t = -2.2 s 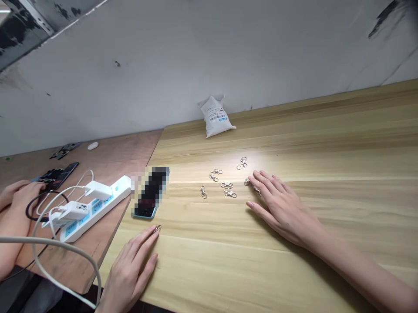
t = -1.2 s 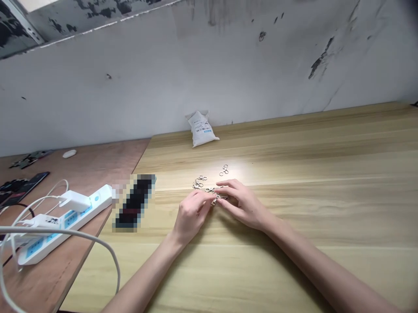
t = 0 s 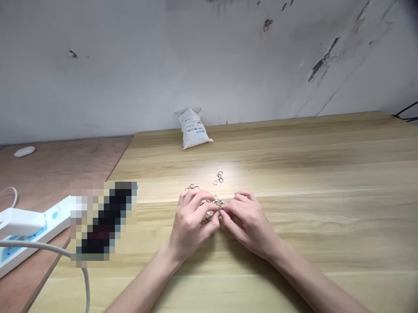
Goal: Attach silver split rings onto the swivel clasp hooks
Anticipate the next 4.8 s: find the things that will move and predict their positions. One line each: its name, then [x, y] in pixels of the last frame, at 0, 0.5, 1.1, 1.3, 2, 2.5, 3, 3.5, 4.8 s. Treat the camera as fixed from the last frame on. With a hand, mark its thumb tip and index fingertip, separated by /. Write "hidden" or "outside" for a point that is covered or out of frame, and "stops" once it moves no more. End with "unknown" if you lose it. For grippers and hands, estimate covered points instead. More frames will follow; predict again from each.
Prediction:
silver swivel clasp hook: [219, 206] [220, 213] [220, 213] [220, 213] [218, 216] [212, 213] [188, 200] hidden hidden
silver swivel clasp hook: hidden hidden hidden hidden hidden hidden [205, 203] [208, 208] [221, 216]
left hand: [214, 210]/[218, 212] [211, 211]/[217, 214] [211, 211]/[216, 217] [211, 212]/[216, 216] [211, 214]/[217, 218] [206, 211]/[208, 215] [186, 218]/[186, 222] [206, 206]/[207, 204] [212, 214]/[223, 217]
right hand: [224, 210]/[221, 215] [224, 215]/[215, 206] [225, 213]/[223, 214] [227, 213]/[225, 215] [221, 222]/[217, 226] [229, 218]/[218, 218] [245, 203]/[237, 203] [230, 208]/[224, 209] [225, 210]/[229, 226]

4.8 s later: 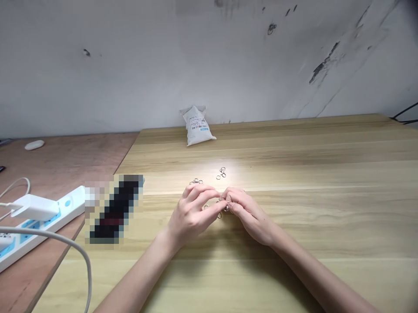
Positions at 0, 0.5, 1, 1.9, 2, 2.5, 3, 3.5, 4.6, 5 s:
silver swivel clasp hook: [225, 204] [219, 202] [219, 205] [214, 208] [213, 207] [197, 196] [195, 194] [193, 193] hidden hidden
left hand: [217, 203]/[228, 205] [211, 198]/[215, 200] [214, 201]/[219, 202] [214, 204]/[215, 207] [212, 202]/[213, 205] [197, 198]/[197, 202] [196, 194]/[196, 198] [196, 201]/[195, 195] [221, 205]/[220, 209] [220, 206]/[222, 208]
right hand: [229, 200]/[232, 214] [229, 199]/[229, 208] [223, 207]/[219, 211] [224, 215]/[215, 215] [223, 217]/[215, 220] [253, 180]/[248, 178] [232, 198]/[227, 195] [230, 201]/[230, 205] [225, 204]/[221, 208] [227, 202]/[223, 205]

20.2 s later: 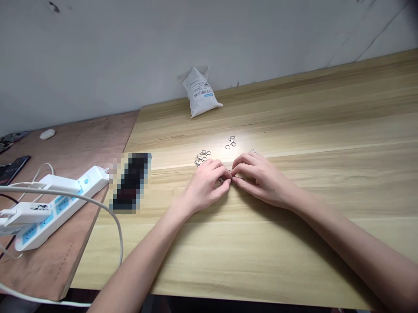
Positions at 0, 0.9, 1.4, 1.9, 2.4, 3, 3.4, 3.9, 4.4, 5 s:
right hand: [237, 177]/[233, 179] [237, 177]/[235, 179] [237, 175]/[240, 179] [236, 174]/[240, 179] [234, 180]/[236, 184] stops

